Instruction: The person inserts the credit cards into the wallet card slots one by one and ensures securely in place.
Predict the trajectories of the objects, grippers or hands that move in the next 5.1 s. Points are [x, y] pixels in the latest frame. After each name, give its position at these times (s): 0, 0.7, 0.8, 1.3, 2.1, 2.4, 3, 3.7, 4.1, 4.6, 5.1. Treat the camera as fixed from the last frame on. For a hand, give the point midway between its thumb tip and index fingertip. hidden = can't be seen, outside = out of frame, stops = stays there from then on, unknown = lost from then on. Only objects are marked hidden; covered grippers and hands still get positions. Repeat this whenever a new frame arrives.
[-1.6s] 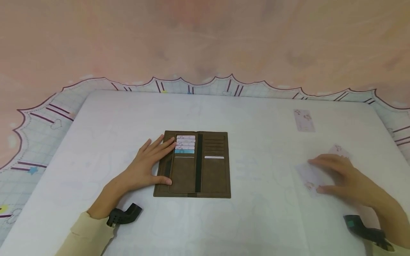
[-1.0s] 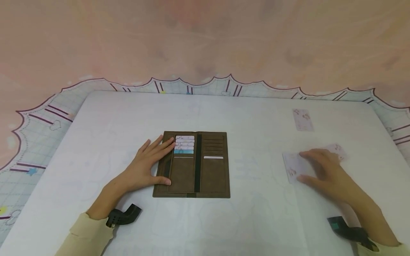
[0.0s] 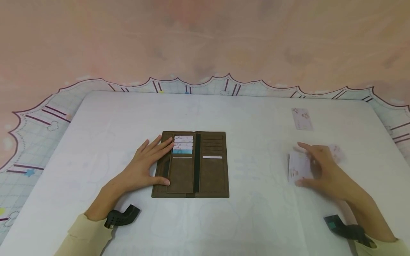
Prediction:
pale pink patterned card: [300, 168] [302, 160] [302, 160] [290, 153] [255, 136] [246, 134] [223, 130] [216, 137] [215, 138] stops
right hand: [292, 164] [305, 150] [305, 149] [292, 140] [257, 126] [248, 124] [227, 121] [220, 128] [219, 130] [218, 131] [217, 132]

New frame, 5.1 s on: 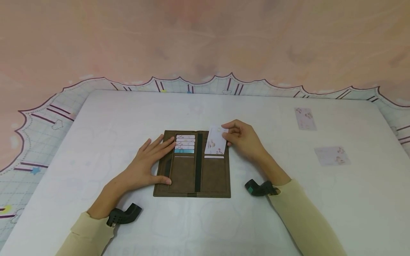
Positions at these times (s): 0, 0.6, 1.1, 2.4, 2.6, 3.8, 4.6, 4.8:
pale pink patterned card: [216, 141] [215, 142] [215, 144] [214, 148] [214, 148] [214, 151] stops
right hand: [218, 132] [216, 133] [214, 135] [212, 138] [212, 139] [212, 146] [211, 151] [210, 150]

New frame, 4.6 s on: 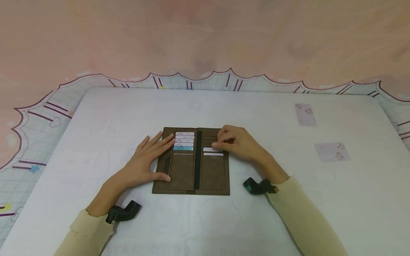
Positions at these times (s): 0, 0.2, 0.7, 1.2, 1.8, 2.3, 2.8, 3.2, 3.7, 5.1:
right hand: [211, 148] [210, 147] [209, 148] [209, 146] [209, 146] [209, 147] [216, 137] [261, 122] [329, 136] [335, 147]

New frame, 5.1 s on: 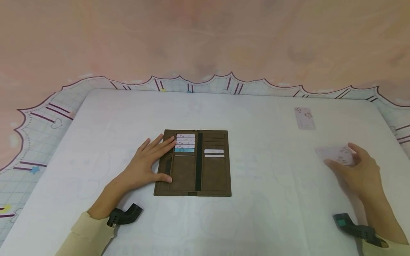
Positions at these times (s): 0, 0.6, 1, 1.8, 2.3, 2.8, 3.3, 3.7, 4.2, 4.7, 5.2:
pale pink patterned card: [334, 156] [330, 156] [316, 147] [264, 131] [233, 127] [219, 129] [218, 132] [218, 133] [215, 135] stops
right hand: [335, 151] [337, 144] [321, 135] [270, 118] [239, 116] [223, 118] [221, 121] [222, 123] [222, 129] [222, 130] [218, 130]

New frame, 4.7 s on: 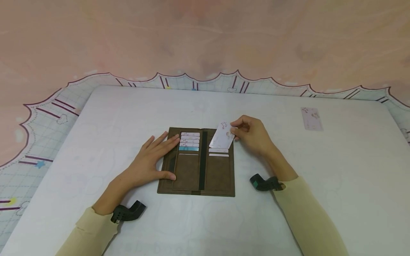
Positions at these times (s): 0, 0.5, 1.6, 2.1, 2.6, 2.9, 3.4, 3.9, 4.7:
pale pink patterned card: [222, 136] [221, 137] [219, 143] [219, 144] [219, 146] stops
right hand: [227, 129] [223, 129] [217, 134] [216, 134] [217, 137] [216, 139] [216, 142] [217, 147] [216, 146]

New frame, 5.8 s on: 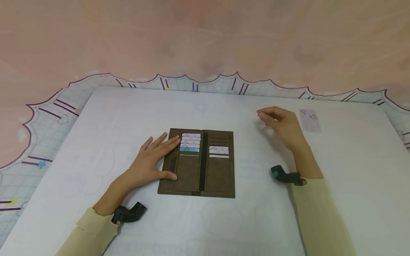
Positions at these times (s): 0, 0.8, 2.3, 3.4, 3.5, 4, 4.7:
pale pink patterned card: [310, 120] [310, 120] [303, 122] [305, 121] [306, 120] [303, 120] [280, 116]
right hand: [255, 113] [311, 111] [295, 118] [306, 120] [307, 118] [307, 110] [285, 110]

